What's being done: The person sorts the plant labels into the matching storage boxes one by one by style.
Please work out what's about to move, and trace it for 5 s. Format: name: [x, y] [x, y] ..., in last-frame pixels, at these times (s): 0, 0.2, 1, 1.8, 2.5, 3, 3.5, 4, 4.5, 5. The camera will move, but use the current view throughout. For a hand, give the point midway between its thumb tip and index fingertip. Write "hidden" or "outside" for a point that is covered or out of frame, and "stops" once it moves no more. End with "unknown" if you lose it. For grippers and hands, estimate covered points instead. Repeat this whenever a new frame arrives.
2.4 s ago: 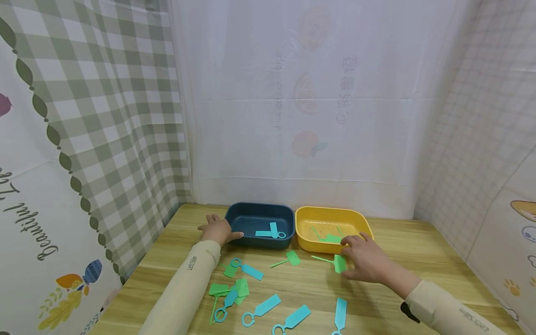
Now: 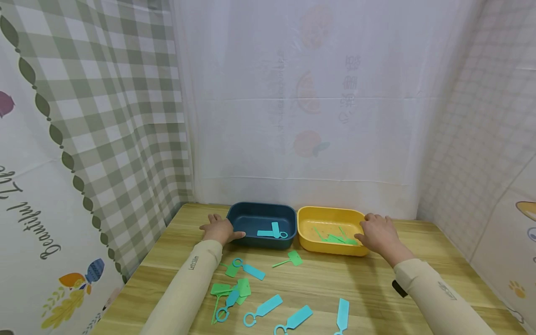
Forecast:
blue ring plant label: [343, 315] [343, 315] [343, 315] [343, 315] [340, 318] [335, 313] [330, 303] [319, 284] [307, 260] [297, 239]
right hand: [366, 235] [365, 235] [347, 245] [348, 309] [348, 316] [349, 313] [346, 302] [337, 289] [322, 267] [312, 249]

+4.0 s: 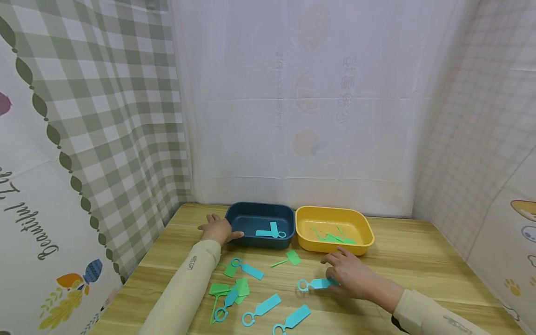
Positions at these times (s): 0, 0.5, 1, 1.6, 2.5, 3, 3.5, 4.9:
blue ring plant label: [317, 284] [305, 260] [295, 239] [285, 224] [276, 229] stops
right hand: [335, 288] [320, 267] [311, 249] [298, 235] [293, 224] [329, 219] [363, 227] [368, 247]

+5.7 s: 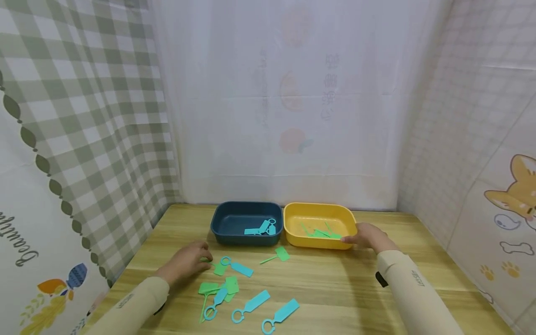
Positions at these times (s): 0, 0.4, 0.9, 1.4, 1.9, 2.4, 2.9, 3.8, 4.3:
blue ring plant label: [240, 268] [240, 268] [240, 268] [240, 268] [240, 267] [241, 266] [243, 262] [238, 224] [241, 233]
left hand: [214, 267] [218, 268] [222, 267] [231, 263] [231, 264] [229, 262] [232, 260] [228, 227] [228, 231]

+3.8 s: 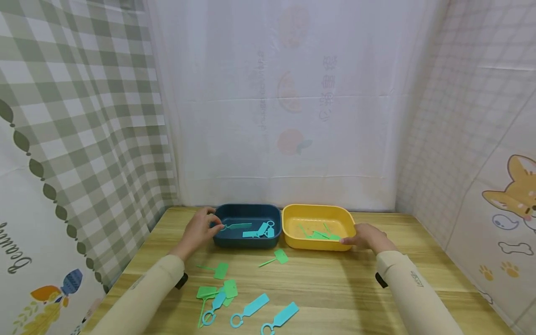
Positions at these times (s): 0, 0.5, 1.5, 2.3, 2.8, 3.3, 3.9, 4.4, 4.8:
left hand: [226, 230] [227, 234] [239, 239] [263, 262] [266, 271] [265, 269] [262, 264] [262, 265] [268, 261]

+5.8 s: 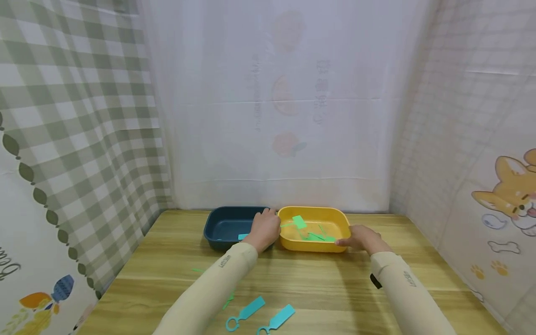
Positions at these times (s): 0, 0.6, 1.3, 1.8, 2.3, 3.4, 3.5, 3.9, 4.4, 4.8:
left hand: [283, 227] [282, 230] [270, 235] [251, 240] [229, 255] [221, 277] [220, 277] stops

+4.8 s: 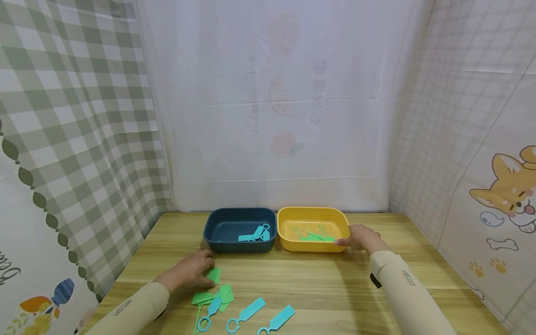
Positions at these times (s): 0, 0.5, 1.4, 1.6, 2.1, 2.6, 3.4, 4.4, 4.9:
green T-shaped plant label: [214, 275] [213, 274] [235, 258] [242, 252] [261, 240] [281, 233] [303, 229] hidden hidden
left hand: [217, 281] [217, 279] [240, 262] [247, 256] [266, 244] [287, 236] [309, 232] [292, 237] [283, 240]

